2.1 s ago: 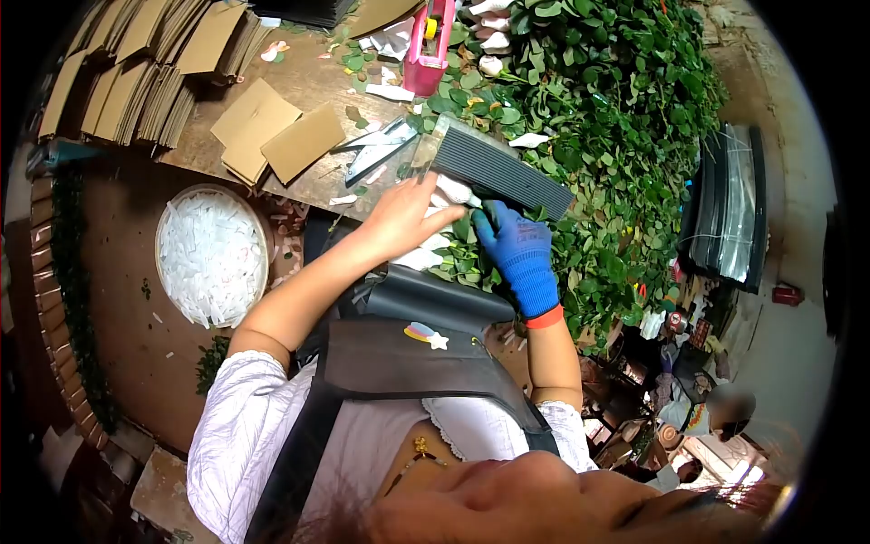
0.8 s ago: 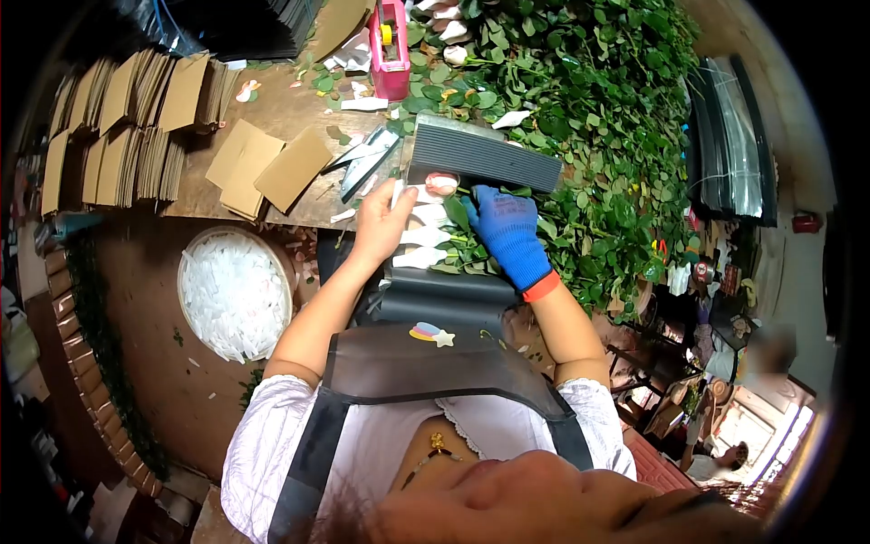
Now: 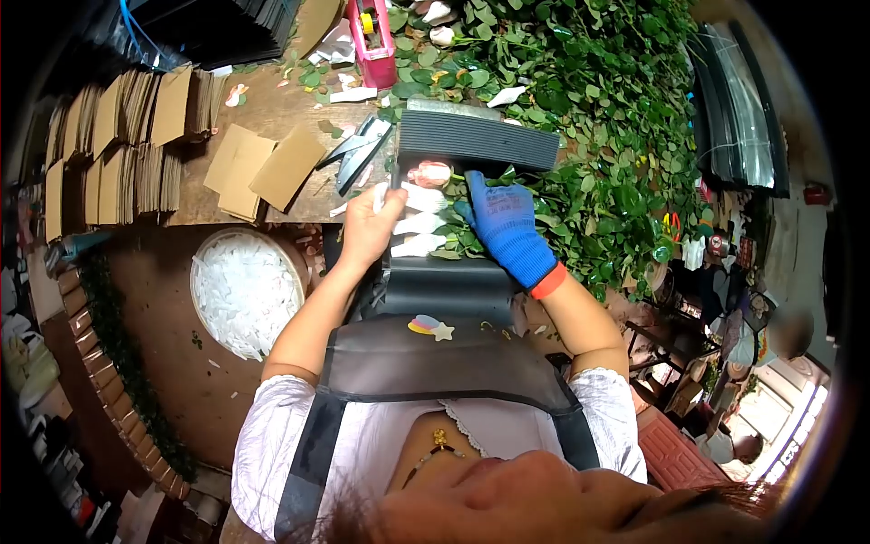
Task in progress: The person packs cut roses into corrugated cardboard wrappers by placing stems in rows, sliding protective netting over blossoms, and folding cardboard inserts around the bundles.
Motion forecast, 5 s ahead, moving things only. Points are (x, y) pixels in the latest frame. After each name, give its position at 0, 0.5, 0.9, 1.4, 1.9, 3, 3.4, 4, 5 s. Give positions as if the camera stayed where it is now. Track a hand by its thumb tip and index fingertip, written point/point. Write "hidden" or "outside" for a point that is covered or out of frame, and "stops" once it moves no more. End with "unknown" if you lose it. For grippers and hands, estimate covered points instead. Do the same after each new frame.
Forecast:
bunch of white net sleeves: (381, 199) (375, 216) (333, 242) (386, 241) (278, 272) hidden hidden hidden hidden
left hand: (404, 194)/(408, 205) (400, 219)/(386, 220) (355, 228)/(347, 231) (410, 232)/(393, 247) (295, 272)/(280, 256) (428, 234)/(420, 192) (433, 216)/(422, 197) (434, 213)/(414, 181) (429, 194)/(415, 180)
right hand: (460, 208)/(474, 180) (460, 224)/(476, 173) (474, 216)/(482, 176) (452, 250)/(463, 240) (456, 245)/(465, 242) (454, 211)/(457, 198) (454, 201)/(465, 182) (454, 194)/(459, 187) (449, 190)/(455, 183)

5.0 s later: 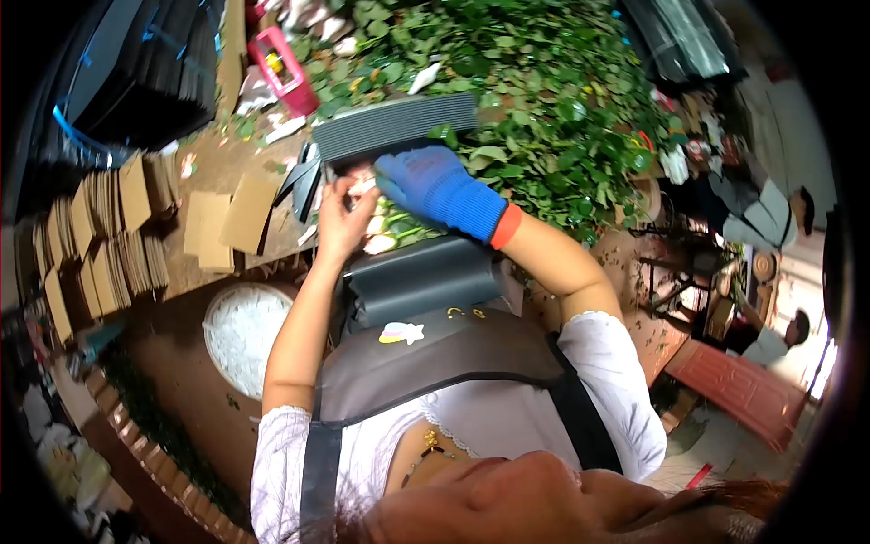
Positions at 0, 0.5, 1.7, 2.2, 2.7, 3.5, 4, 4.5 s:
black corrugated wrapper: (419, 265) (435, 264) (404, 211) (413, 224) (442, 169) (436, 195) stops
brown cardboard insert: (250, 212) (250, 212) (250, 212) (239, 194) (409, 200) (389, 210) stops
left hand: (374, 194)/(358, 186) (371, 194)/(357, 185) (392, 209)/(396, 168) (399, 218)/(396, 185) (391, 216)/(393, 180) (392, 238)/(384, 212) (368, 248)/(385, 210) (372, 244)/(384, 215)
right hand: (386, 183)/(391, 175) (523, 274)/(511, 276) (245, 237)/(214, 221) (243, 184)/(241, 177) (417, 201)/(422, 206) outside outside outside

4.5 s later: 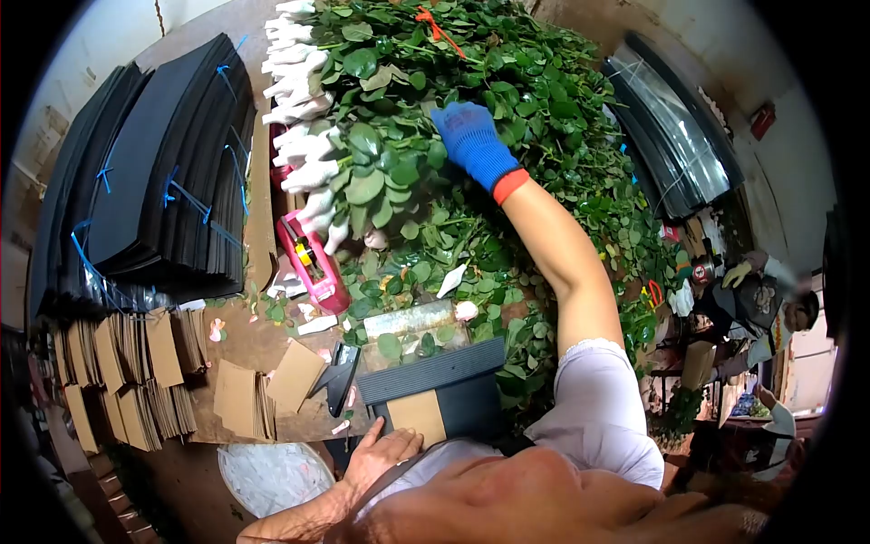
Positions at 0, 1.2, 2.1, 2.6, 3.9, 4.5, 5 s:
black corrugated wrapper: (459, 405) (473, 413) (464, 423) (467, 420) (470, 414) (471, 421) (475, 412)
bunch of leafy netted roses: (401, 156) (449, 229) (466, 300) (466, 300) hidden hidden hidden
long-stemmed rose: hidden hidden (477, 398) (481, 434) (478, 444) stops
long-stemmed rose: hidden hidden hidden hidden hidden (521, 258) (507, 420)
left hand: (409, 460)/(419, 436) (427, 459)/(424, 436) (418, 470)/(413, 435) (424, 472)/(422, 454) (423, 471)/(430, 452) (425, 474)/(428, 456) (425, 472)/(426, 439)
right hand: (449, 130)/(443, 119) (505, 183)/(496, 169) (613, 330)/(601, 313) (576, 389)/(576, 374) (558, 297)/(549, 285) (611, 272)/(602, 251) (573, 399)/(562, 393)

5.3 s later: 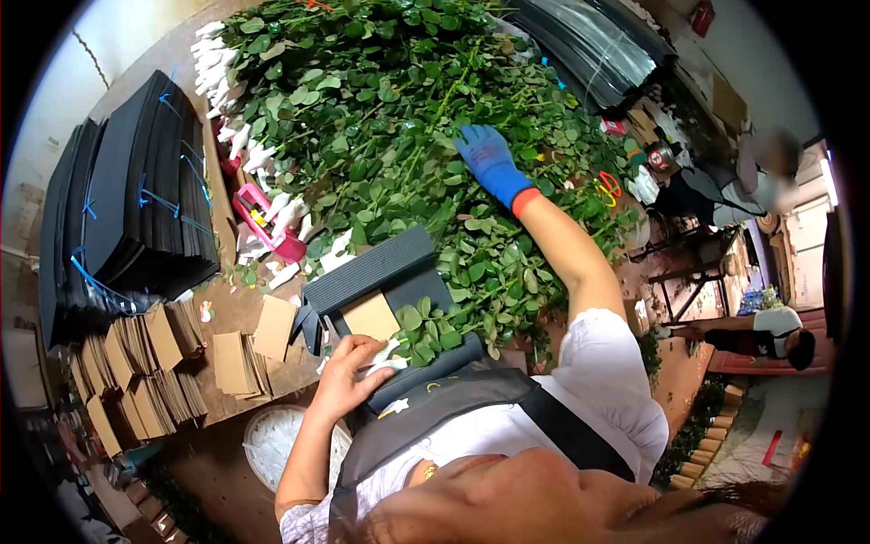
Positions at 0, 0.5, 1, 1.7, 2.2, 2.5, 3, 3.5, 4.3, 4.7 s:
long-stemmed rose: (435, 347) (434, 347) (426, 351) (429, 352) (406, 360) stops
long-stemmed rose: (438, 324) (435, 325) (430, 326) (431, 331) (405, 343) (395, 343) (390, 343) (398, 341) stops
long-stemmed rose: hidden (403, 200) (394, 184) (398, 208) (450, 292) (421, 306) (410, 310) (412, 307) hidden hidden
long-stemmed rose: hidden hidden hidden hidden hidden hidden hidden (332, 192) (388, 239) (412, 138)
left hand: (390, 374)/(383, 345) (384, 357)/(382, 344) (384, 358)/(382, 344) (384, 357)/(378, 340) (383, 359)/(371, 332) (383, 358)/(369, 333) (380, 358)/(369, 326) (372, 339)/(365, 330) stops
right hand: (467, 152)/(460, 149) (487, 160)/(470, 149) (448, 142)/(423, 139) (559, 192)/(534, 177) (544, 240)/(521, 232) (443, 198)/(431, 194) (445, 171)/(443, 154) (426, 139)/(404, 123) (450, 170)/(419, 168) (491, 120)/(473, 105)

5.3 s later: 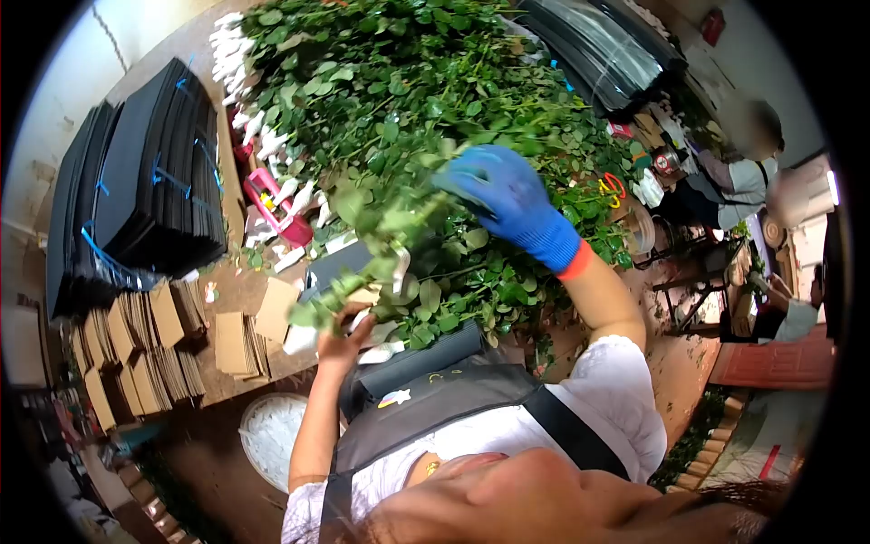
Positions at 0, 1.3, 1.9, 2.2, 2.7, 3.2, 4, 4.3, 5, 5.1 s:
long-stemmed rose: (381, 252) (344, 195) (317, 190) (317, 271) hidden hidden hidden hidden hidden hidden
long-stemmed rose: hidden hidden hidden hidden hidden (388, 231) (383, 160) (412, 273) (373, 281) (372, 284)
left hand: (370, 318)/(362, 304) (363, 319)/(361, 298) (365, 311)/(366, 296) (362, 308)/(361, 295) (364, 308)/(365, 292) (365, 308)/(366, 291) (367, 306)/(355, 291) (367, 309)/(353, 289) (366, 301)/(346, 296) (357, 299)/(342, 302)
right hand: (461, 186)/(436, 176) (356, 104)/(350, 103) (350, 137)/(345, 135) (348, 228)/(339, 222) (416, 182)/(414, 173) (445, 177)/(443, 180) (486, 143)/(475, 127) (505, 240)/(495, 227) (387, 283)/(397, 271) (387, 287)/(397, 275)

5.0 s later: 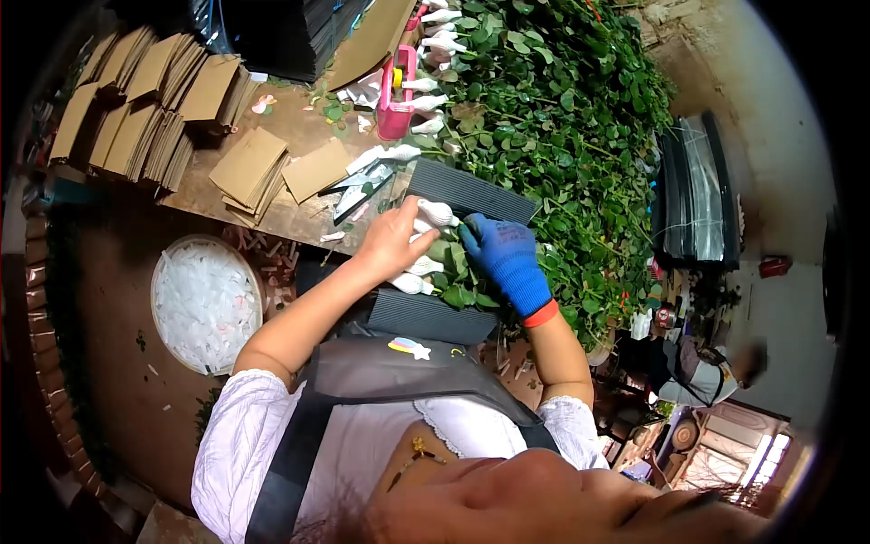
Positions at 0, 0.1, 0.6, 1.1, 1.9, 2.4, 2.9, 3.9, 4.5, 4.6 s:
long-stemmed rose: (435, 267) (435, 267) (435, 267) (435, 267) (428, 265) (419, 258) (419, 258) (416, 265) stops
long-stemmed rose: (454, 220) (454, 222) (449, 221) (448, 222) (446, 225) (446, 225) (446, 225) (446, 225) (433, 225) (433, 225)
bunch of white net sleeves: (434, 212) (435, 214) (366, 220) (378, 202) (382, 257) (348, 262) (370, 274) hidden hidden hidden
left hand: (436, 230)/(420, 212) (436, 223)/(416, 214) (384, 214)/(374, 223) (361, 193)/(355, 205) (405, 269)/(390, 264) (369, 260)/(355, 262) (387, 261)/(384, 272) (413, 294)/(411, 221) (422, 269)/(414, 237) (423, 263)/(417, 239)
right hand: (462, 231)/(473, 229) (461, 234)/(472, 232) (460, 240)/(468, 227) (456, 241)/(466, 228) (447, 275)/(452, 270) (444, 282)/(454, 271) (442, 286)/(443, 282) (430, 276)/(440, 267) (441, 265)/(445, 254) (440, 263)/(447, 252)

